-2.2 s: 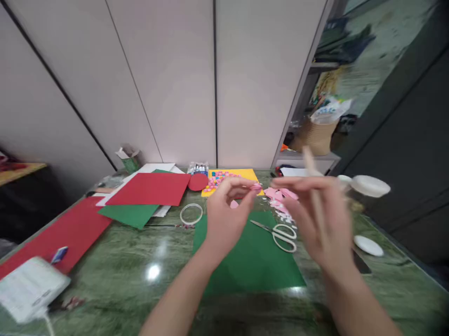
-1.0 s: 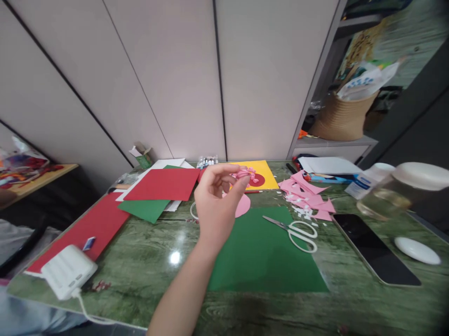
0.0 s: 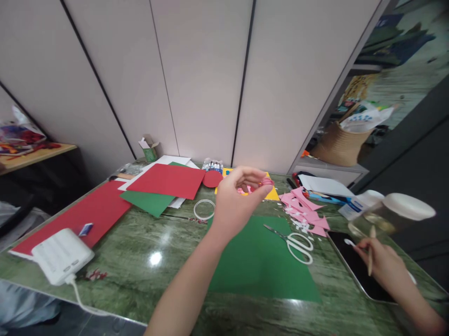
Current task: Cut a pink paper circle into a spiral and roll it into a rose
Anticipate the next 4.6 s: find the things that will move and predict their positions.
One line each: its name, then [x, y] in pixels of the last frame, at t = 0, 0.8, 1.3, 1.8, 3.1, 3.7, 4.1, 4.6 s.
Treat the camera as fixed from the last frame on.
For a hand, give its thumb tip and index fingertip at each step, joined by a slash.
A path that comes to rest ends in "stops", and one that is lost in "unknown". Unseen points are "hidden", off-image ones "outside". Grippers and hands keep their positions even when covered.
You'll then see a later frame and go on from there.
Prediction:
small pink paper rose: [267, 182] [294, 202] [300, 204] [292, 196] [298, 200] [290, 202] [274, 186] [293, 193]
pointed wooden stick: hidden [333, 210] [346, 213] [329, 204] [343, 209] [354, 212] [357, 206] [328, 200]
left hand: [270, 186]/[264, 179] [297, 206]/[294, 201] [303, 208]/[299, 195] [296, 202]/[297, 196] [297, 204]/[304, 200] [299, 207]/[283, 193] [279, 187]/[275, 179] [292, 196]/[291, 187]

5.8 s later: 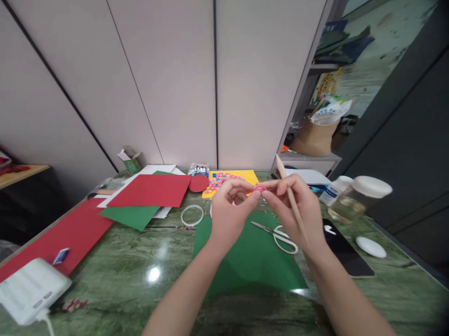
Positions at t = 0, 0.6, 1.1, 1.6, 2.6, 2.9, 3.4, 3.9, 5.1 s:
small pink paper rose: [260, 188] [260, 190] [260, 190] [260, 190] [257, 188] [241, 183] [218, 178] [232, 182] hidden
pointed wooden stick: [292, 199] [292, 193] [292, 196] [293, 196] [285, 197] [284, 186] [292, 186] [304, 182] [290, 189]
left hand: [261, 191]/[251, 191] [263, 196]/[260, 189] [262, 193]/[252, 181] [262, 193]/[253, 182] [258, 192]/[249, 184] [243, 182]/[237, 179] [225, 175]/[217, 172] [233, 173]/[232, 172] unknown
right hand: [263, 194]/[278, 197] [264, 193]/[278, 190] [263, 195]/[280, 197] [263, 193]/[279, 194] [259, 193]/[273, 194] [261, 186]/[270, 182] [271, 183]/[278, 180] [281, 178]/[288, 174] [271, 186]/[272, 183]

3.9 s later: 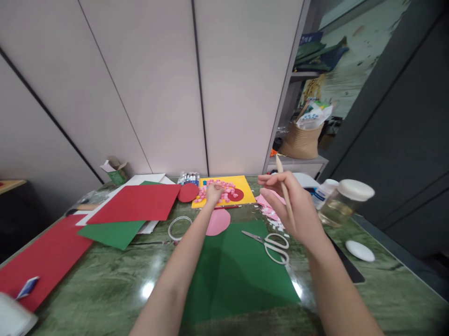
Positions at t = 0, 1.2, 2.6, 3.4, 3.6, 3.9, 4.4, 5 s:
pointed wooden stick: [286, 193] [267, 202] hidden [219, 243] stops
white-handled scissors: [268, 244] [268, 244] [268, 244] [266, 257] [268, 259] [272, 253] [270, 233] [268, 240]
pink paper circle: [217, 221] hidden [210, 209] hidden hidden hidden hidden hidden
right hand: [261, 192]/[269, 186] [252, 200]/[254, 196] unknown

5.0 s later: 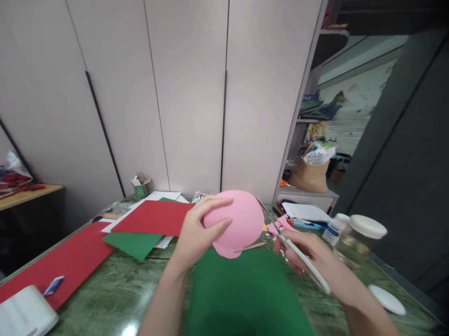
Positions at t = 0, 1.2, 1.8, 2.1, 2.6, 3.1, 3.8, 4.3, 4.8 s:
white-handled scissors: [288, 241] [283, 241] [275, 236] [276, 235] [275, 233] [274, 233] [274, 233] [281, 233] [291, 219]
right hand: [277, 248]/[276, 257] [278, 251]/[280, 263] [277, 248]/[279, 261] [277, 250]/[279, 262] [278, 248]/[279, 262] [277, 249]/[278, 263] [278, 252]/[282, 263] [282, 242]/[287, 258] unknown

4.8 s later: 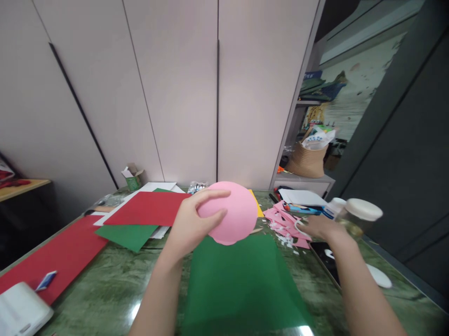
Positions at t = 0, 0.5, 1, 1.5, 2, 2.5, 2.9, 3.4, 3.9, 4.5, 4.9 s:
white-handled scissors: [295, 213] [297, 200] [293, 205] [303, 205] [291, 212] [293, 224] stops
pink paper circle: [228, 212] [240, 223] [253, 219] [258, 201] [250, 201] [241, 204] stops
left hand: [223, 211]/[227, 196] [231, 221]/[242, 205] [244, 220]/[241, 188] [245, 217]/[243, 194] [245, 208]/[237, 188] [236, 209]/[231, 189] stops

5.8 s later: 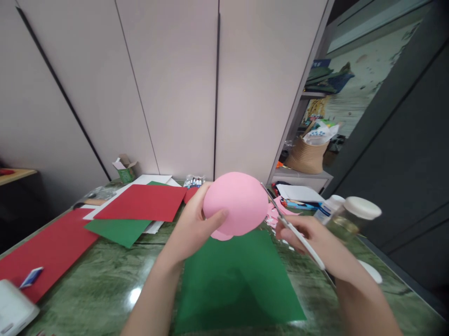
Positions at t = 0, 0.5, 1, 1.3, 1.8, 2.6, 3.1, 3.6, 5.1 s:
white-handled scissors: [290, 226] [290, 224] [291, 224] [290, 224] [290, 224] [296, 217] [299, 223] [298, 197] [307, 203]
pink paper circle: [236, 203] [235, 201] [236, 203] [235, 201] [235, 203] [233, 202] [233, 203] [236, 204] [251, 206]
left hand: [229, 207]/[228, 187] [228, 207]/[224, 185] [228, 207]/[227, 186] [227, 207]/[226, 186] [228, 207]/[227, 187] [226, 206]/[225, 187] [226, 206]/[225, 188] [228, 207]/[227, 190] [239, 213]/[237, 197]
right hand: [275, 229]/[287, 243] [277, 229]/[289, 244] [276, 231]/[286, 244] [277, 230]/[286, 244] [276, 230]/[288, 244] [284, 223]/[296, 238] [294, 221]/[299, 223] [289, 196]/[291, 200] [289, 209]/[286, 218]

